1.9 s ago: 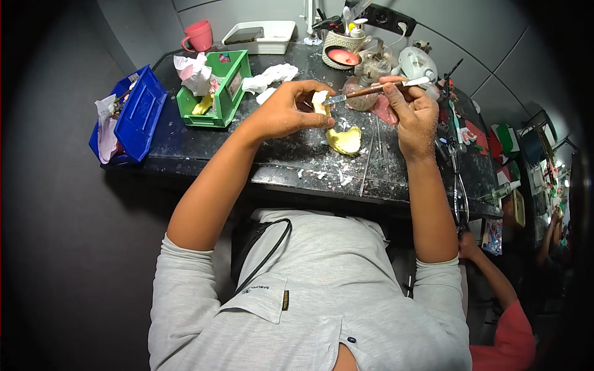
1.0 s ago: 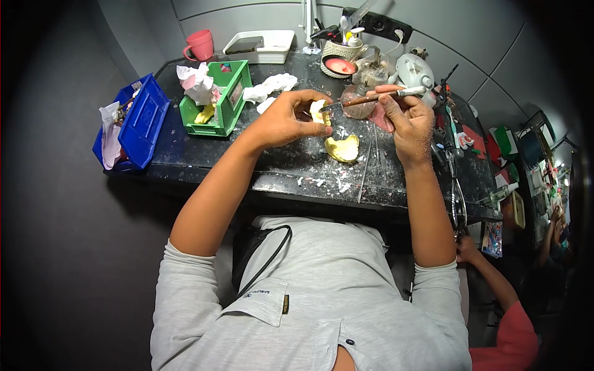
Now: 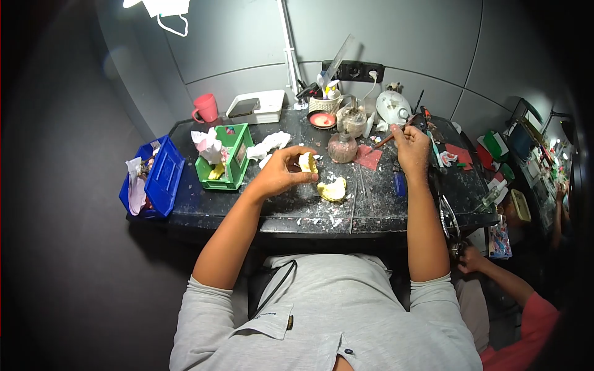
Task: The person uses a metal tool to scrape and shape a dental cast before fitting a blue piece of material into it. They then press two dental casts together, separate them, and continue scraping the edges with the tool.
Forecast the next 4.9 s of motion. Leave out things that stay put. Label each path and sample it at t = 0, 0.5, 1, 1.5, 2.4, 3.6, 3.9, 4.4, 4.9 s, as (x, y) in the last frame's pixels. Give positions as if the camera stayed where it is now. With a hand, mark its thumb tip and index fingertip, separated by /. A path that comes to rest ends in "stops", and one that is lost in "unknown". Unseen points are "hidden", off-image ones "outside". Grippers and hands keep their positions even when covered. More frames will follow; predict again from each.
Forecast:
yellow horseshoe-shaped dental cast: (307, 164) (308, 163) (307, 163) (308, 163) (307, 166) (325, 245) (324, 247) (326, 250) (320, 213)
wooden-handled wax knife: (390, 138) (386, 138) (383, 129) (385, 133) (405, 128) (395, 134) (395, 134) (399, 121) (357, 119)
left hand: (316, 179)/(316, 156) (315, 179)/(317, 157) (314, 177)/(316, 155) (315, 179)/(316, 156) (315, 183)/(318, 160) (328, 280)/(344, 219) (329, 283)/(344, 218) (328, 285)/(345, 223) (329, 241)/(332, 199)
right hand: (391, 127)/(394, 141) (382, 133)/(388, 137) (378, 127)/(386, 132) (377, 130)/(386, 136) (410, 118)/(410, 129) (397, 121)/(397, 133) (397, 121)/(397, 133) (400, 116)/(398, 122) (359, 119)/(360, 113)

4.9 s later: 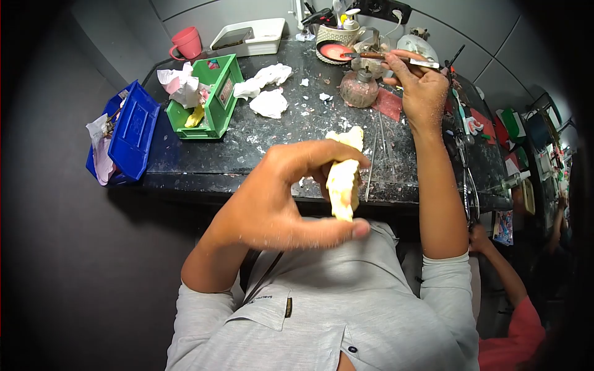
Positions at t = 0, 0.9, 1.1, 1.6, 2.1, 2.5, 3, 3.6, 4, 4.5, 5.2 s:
yellow horseshoe-shaped dental cast: (343, 188) (321, 143) (321, 144) (321, 145) (321, 145) (321, 145) (330, 164) (345, 246) (340, 249) (343, 255) (339, 255)
wooden-handled wax knife: (388, 58) (409, 102) (394, 133) (391, 137) (387, 138) (393, 135) (447, 142) (440, 149) (419, 158) (410, 149) (411, 152)
left hand: (355, 235)/(361, 168) (341, 164)/(331, 134) (340, 168)/(331, 134) (340, 169)/(331, 135) (340, 169)/(331, 135) (340, 169)/(331, 136) (345, 193)/(340, 145) (355, 293)/(378, 202) (352, 295)/(372, 206) (352, 300)/(373, 210) (347, 300)/(371, 210)
right hand: (391, 58)/(392, 50) (429, 96)/(422, 91) (401, 133)/(405, 122) (392, 138)/(397, 127) (388, 139)/(393, 127) (397, 133)/(401, 124) (451, 140)/(452, 136) (440, 151)/(443, 144) (426, 166)/(422, 151) (391, 186)/(396, 172) (425, 175)/(425, 165)

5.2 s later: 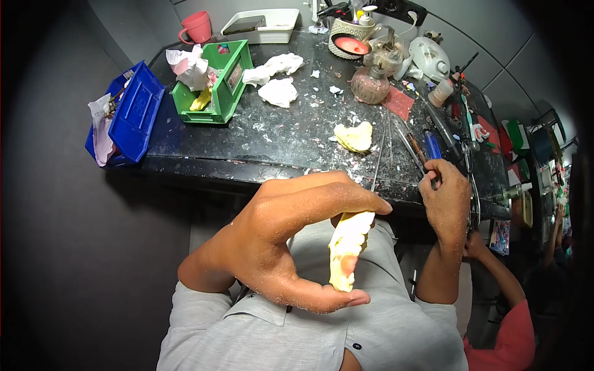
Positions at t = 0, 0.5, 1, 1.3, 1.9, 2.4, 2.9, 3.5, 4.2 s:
yellow horseshoe-shaped dental cast: (348, 250) (349, 252) (352, 257) (351, 258) (329, 109) (324, 90) (321, 95) (319, 93) (322, 97)
wooden-handled wax knife: (419, 152) (422, 156) (421, 154) (422, 158) (454, 112) (435, 45) (403, 48) (429, 66) (405, 75)
left hand: (353, 298)/(384, 205) (355, 300)/(385, 206) (357, 304)/(390, 210) (356, 304)/(388, 210) (345, 140)/(339, 102) (342, 110)/(336, 90) (341, 114)/(333, 93) stops
right hand: (431, 177)/(431, 167) (447, 177)/(446, 171) (441, 177)/(440, 171) (433, 180)/(435, 177) (455, 124)/(459, 123) (440, 48)/(429, 38) (406, 51)/(406, 44) (434, 65)/(436, 62) (423, 71)/(419, 67)

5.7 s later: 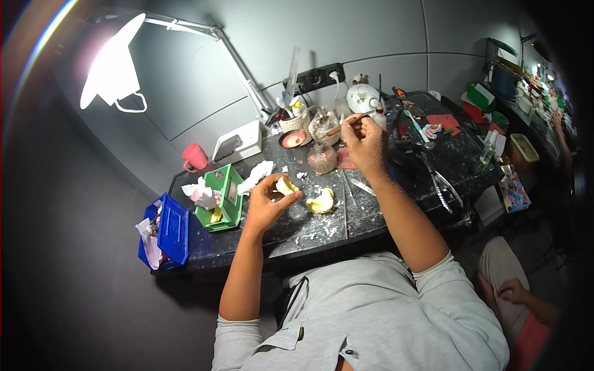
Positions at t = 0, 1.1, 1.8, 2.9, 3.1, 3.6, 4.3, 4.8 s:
yellow horseshoe-shaped dental cast: (287, 186) (286, 187) (286, 187) (298, 231) (298, 247) (297, 253) (295, 254) (288, 235)
wooden-handled wax knife: (345, 125) (347, 124) (344, 127) (329, 191) (331, 196) (335, 192) stops
flat steel carving tool: (364, 187) (364, 187) (364, 187) (364, 187) (364, 187) (364, 187) (368, 191) (379, 193)
left hand: (298, 195)/(290, 178) (299, 194)/(289, 177) (295, 197)/(287, 178) (312, 253)/(296, 214) (310, 276)/(295, 226) (309, 286)/(296, 231) (305, 295)/(297, 231) (255, 229)/(298, 213)
right hand: (343, 125)/(345, 125) (344, 125)/(344, 124) (341, 124)/(341, 126) (381, 198)/(371, 190) (391, 202)/(376, 196) (394, 201)/(392, 196) (394, 202)/(395, 200) (398, 197)/(396, 199)

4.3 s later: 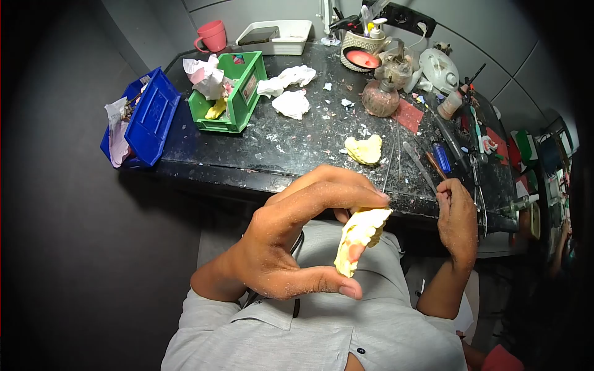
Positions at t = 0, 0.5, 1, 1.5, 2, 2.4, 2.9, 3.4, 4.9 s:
yellow horseshoe-shaped dental cast: (358, 237) (340, 191) (350, 208) (351, 213) (349, 212) (348, 207) (363, 211) (338, 223) (333, 221)
flat steel carving tool: (420, 167) (434, 178) (447, 212) (414, 254) (413, 253) (412, 250) (449, 212) (424, 237) (410, 256)
left hand: (352, 307)/(374, 201) (298, 163)/(357, 160) (314, 185)/(358, 188) (321, 192)/(355, 193) (317, 189)/(353, 195) (309, 181)/(350, 183) (357, 254)/(360, 160) (331, 181)/(364, 205) (319, 178)/(358, 204)
right hand: (441, 195)/(442, 194) (450, 196)/(445, 195) (411, 218)/(417, 205) (372, 232)/(378, 217) (368, 230)/(373, 218) (370, 225)/(375, 215) (433, 190)/(431, 179) (396, 227)/(398, 213) (365, 234)/(365, 224)

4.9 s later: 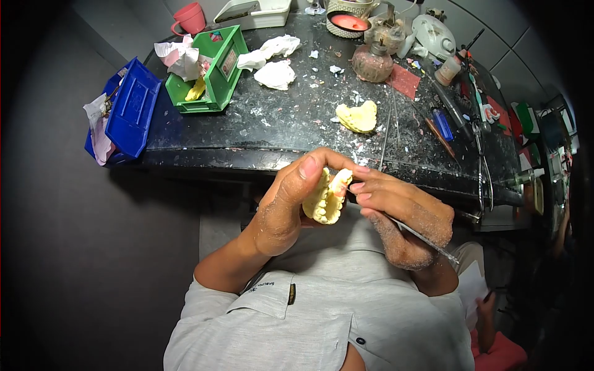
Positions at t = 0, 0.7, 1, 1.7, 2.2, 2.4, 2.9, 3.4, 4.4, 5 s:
yellow horseshoe-shaped dental cast: (326, 198) (321, 185) (319, 186) (327, 190) (328, 192) (327, 191) (325, 179) (312, 166) (357, 187) (358, 188)
flat steel carving tool: (415, 235) (481, 165) (478, 146) (458, 204) (397, 246) (394, 246) (391, 255) (470, 197) (411, 247) (412, 249)
left hand: (303, 150)/(353, 177) (286, 127)/(360, 179) (288, 126)/(364, 194) (283, 146)/(357, 180) (286, 164)/(350, 175) (288, 164)/(349, 175) (290, 129)/(351, 179) (254, 121)/(349, 153) (355, 220)/(344, 135) (353, 224)/(344, 138)
right hand: (363, 212)/(362, 200) (453, 148)/(457, 142) (455, 134)/(452, 133) (427, 176)/(425, 160) (355, 214)/(356, 200) (353, 211)/(353, 199) (353, 211)/(354, 193) (449, 166)/(446, 149) (364, 209)/(372, 180) (366, 209)/(375, 185)

